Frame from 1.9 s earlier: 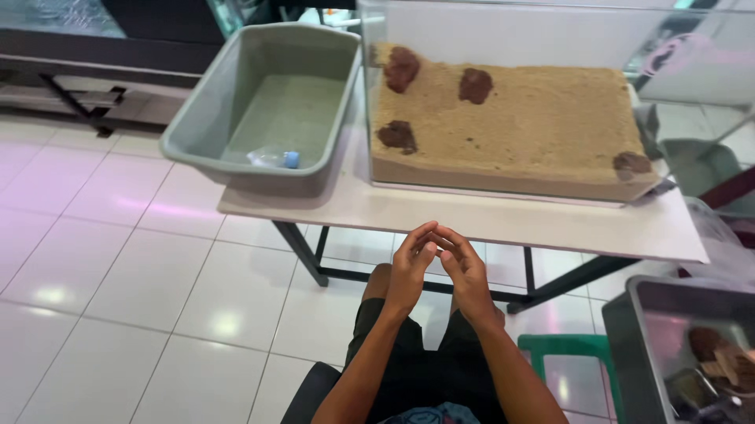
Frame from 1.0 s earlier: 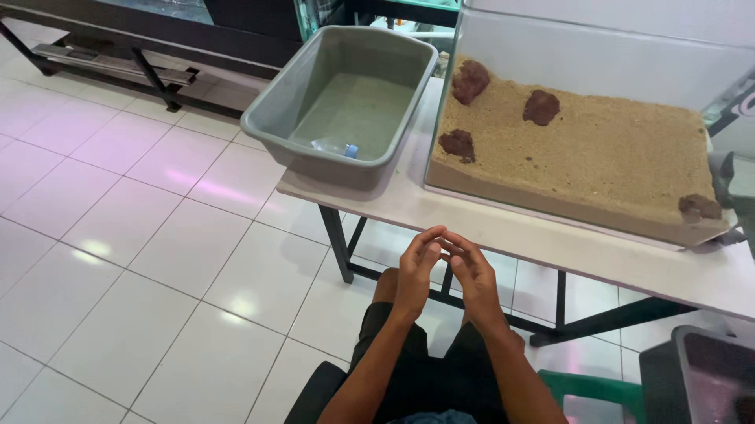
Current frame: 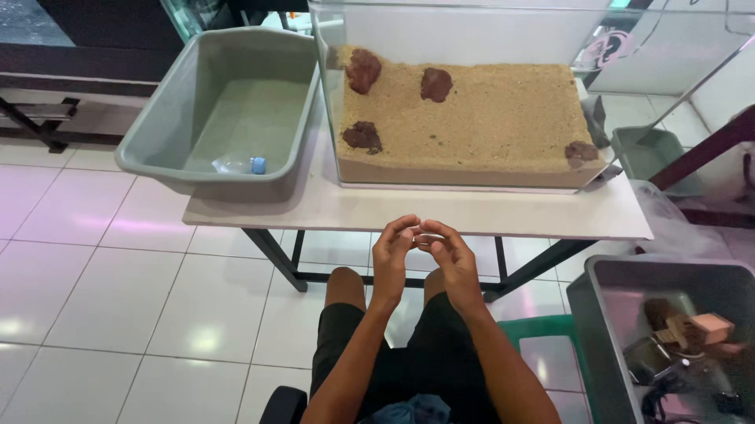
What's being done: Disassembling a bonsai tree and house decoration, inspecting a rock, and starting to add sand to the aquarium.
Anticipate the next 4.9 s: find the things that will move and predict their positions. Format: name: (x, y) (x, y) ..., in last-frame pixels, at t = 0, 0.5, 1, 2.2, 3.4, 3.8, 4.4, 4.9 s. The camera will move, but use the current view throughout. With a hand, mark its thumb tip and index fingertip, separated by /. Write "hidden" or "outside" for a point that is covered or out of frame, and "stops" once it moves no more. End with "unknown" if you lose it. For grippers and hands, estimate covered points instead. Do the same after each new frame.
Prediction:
reddish-brown rock: (362, 71) (362, 71) (362, 71) hidden (359, 78) (359, 117) (360, 110) (393, 89)
left hand: (408, 228)/(414, 213) (407, 177)/(411, 167) (399, 119)/(409, 116) outside outside outside outside outside
right hand: (434, 242)/(426, 220) (425, 188)/(415, 175) (409, 139)/(393, 138) outside (353, 18)/(347, 17) (353, 78)/(350, 77) (354, 77)/(349, 83) (404, 63)/(377, 33)

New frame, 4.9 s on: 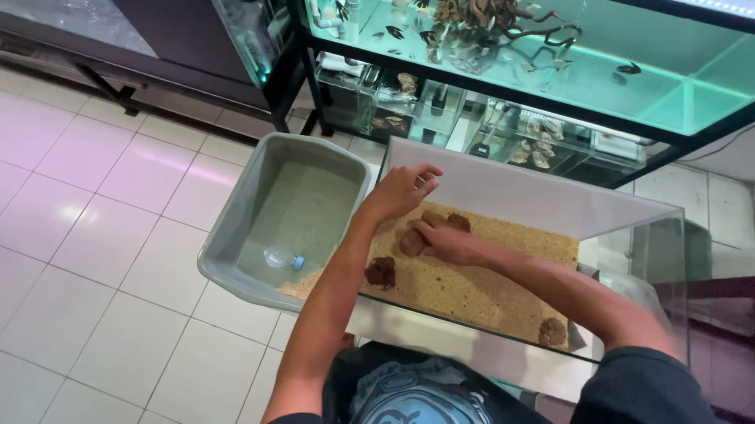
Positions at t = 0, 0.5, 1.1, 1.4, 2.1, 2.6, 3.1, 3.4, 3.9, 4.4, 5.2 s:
reddish-brown rock: (416, 238) (469, 231) (489, 234) (484, 229) (493, 224) (489, 224) (495, 228) (492, 228) (487, 227) (489, 230) (495, 229)
left hand: (434, 183)/(441, 175) (453, 181)/(456, 177) (516, 221)/(511, 196) (502, 202)/(514, 192) (492, 169)/(499, 183) (485, 174)/(497, 202) (504, 193)/(506, 191) (499, 186)/(499, 193) (488, 179)/(492, 197) (487, 182)/(482, 194) (488, 181)/(498, 205)
right hand: (424, 255)/(408, 225) (467, 252)/(481, 206) (476, 241)/(498, 204) (478, 247)/(497, 214) (474, 244)/(498, 204) (481, 247)/(494, 231) (502, 232)/(506, 225) (488, 241)/(502, 223) (495, 228)/(499, 212) (485, 244)/(498, 210) (484, 247)/(500, 209)

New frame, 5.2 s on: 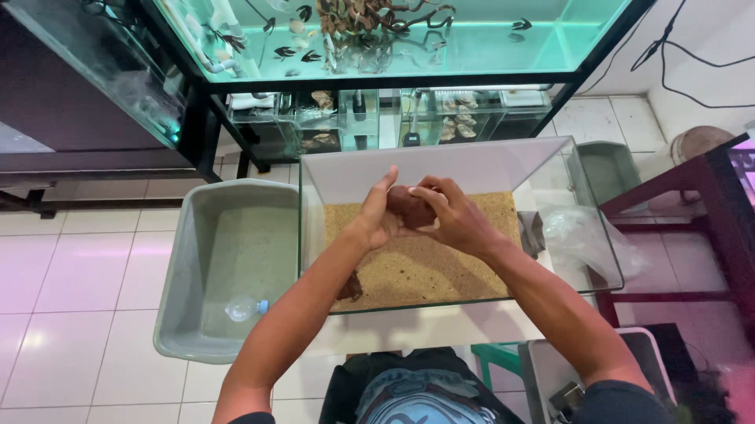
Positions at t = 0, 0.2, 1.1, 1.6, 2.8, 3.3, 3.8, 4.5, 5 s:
reddish-brown rock: (409, 207) (404, 201) (417, 189) (410, 185) (202, 279) (253, 291) (285, 327) (398, 361) (476, 365)
left hand: (396, 166)/(417, 185) (393, 163)/(404, 177) (419, 205)/(410, 148) (409, 197)/(406, 154) (189, 294)/(178, 258) (243, 306)/(234, 278) (279, 344)/(270, 318) (385, 379)/(388, 348) (464, 371)/(467, 340)
right hand: (414, 227)/(411, 188) (407, 233)/(407, 178) (419, 214)/(435, 166) (409, 218)/(425, 158) (188, 301)/(203, 251) (248, 310)/(258, 269) (280, 349)/(287, 311) (389, 384)/(410, 348) (466, 380)/(495, 356)

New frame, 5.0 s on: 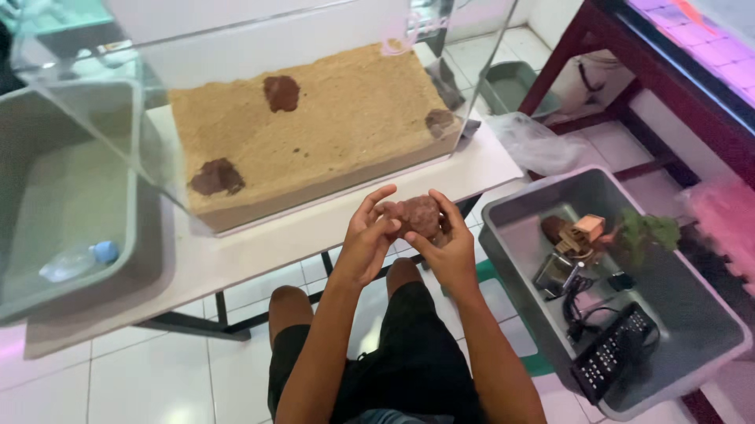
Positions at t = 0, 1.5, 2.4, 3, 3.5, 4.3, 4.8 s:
reddish-brown rock: (416, 218) (535, 243) (542, 230) (531, 229) stops
left hand: (399, 225)/(393, 189) (534, 236)/(530, 231) (544, 230)/(549, 226) (541, 223)/(549, 216) (403, 241)/(414, 227) (213, 291)/(224, 268) (129, 280)/(145, 257)
right hand: (406, 236)/(435, 192) (530, 245)/(542, 226) (542, 229)/(553, 216) (550, 244)/(562, 225) (391, 287)/(394, 264) (237, 297)/(223, 269) (176, 282)/(163, 263)

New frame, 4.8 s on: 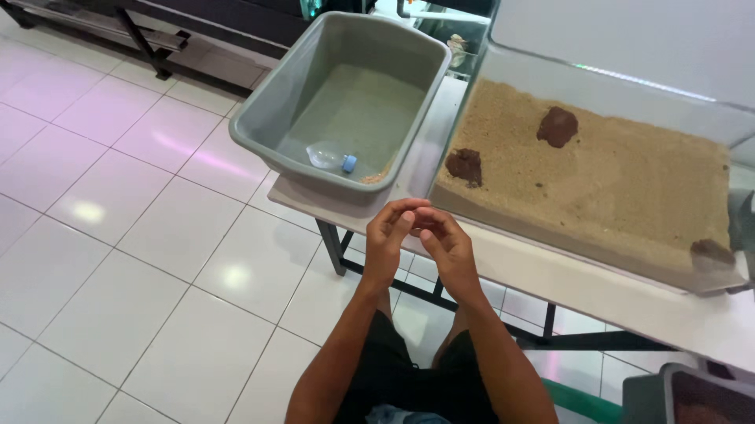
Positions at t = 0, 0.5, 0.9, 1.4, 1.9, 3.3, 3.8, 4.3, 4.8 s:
dark reddish-brown rock: (557, 126) (557, 126) (557, 126) (557, 126) (557, 126) (558, 132) (579, 127) outside outside
left hand: (408, 210)/(420, 198) (408, 84)/(421, 76) outside outside outside/(670, 10) (575, 62)/(567, 70) (578, 70)/(566, 75) outside outside
right hand: (423, 230)/(419, 209) (414, 127)/(410, 104) outside outside (648, 28)/(646, 6) (564, 135)/(562, 115) (594, 142)/(587, 107) (742, 18)/outside (747, 19)/outside

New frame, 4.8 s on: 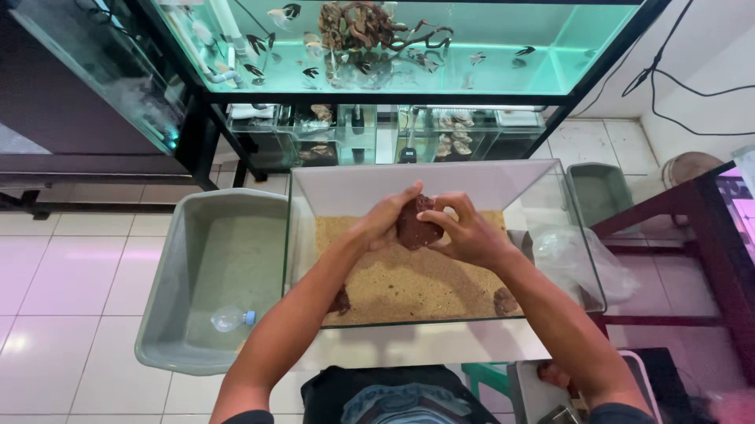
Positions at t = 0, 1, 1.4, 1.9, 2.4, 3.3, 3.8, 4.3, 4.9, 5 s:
left hand: (422, 184)/(433, 208) (418, 189)/(417, 201) (404, 196)/(423, 192) (414, 180)/(428, 180) (418, 179)/(423, 192) (412, 180)/(428, 202) (418, 186)/(423, 201) (415, 188)/(419, 200) (424, 189)/(427, 187) (427, 192)/(429, 184)
right hand: (427, 239)/(422, 216) (424, 231)/(419, 198) (425, 235)/(413, 204) (419, 232)/(411, 206) (418, 243)/(413, 206) (429, 231)/(418, 210) (417, 238)/(417, 205) (415, 266)/(409, 214) (413, 244)/(425, 188) (415, 240)/(425, 189)

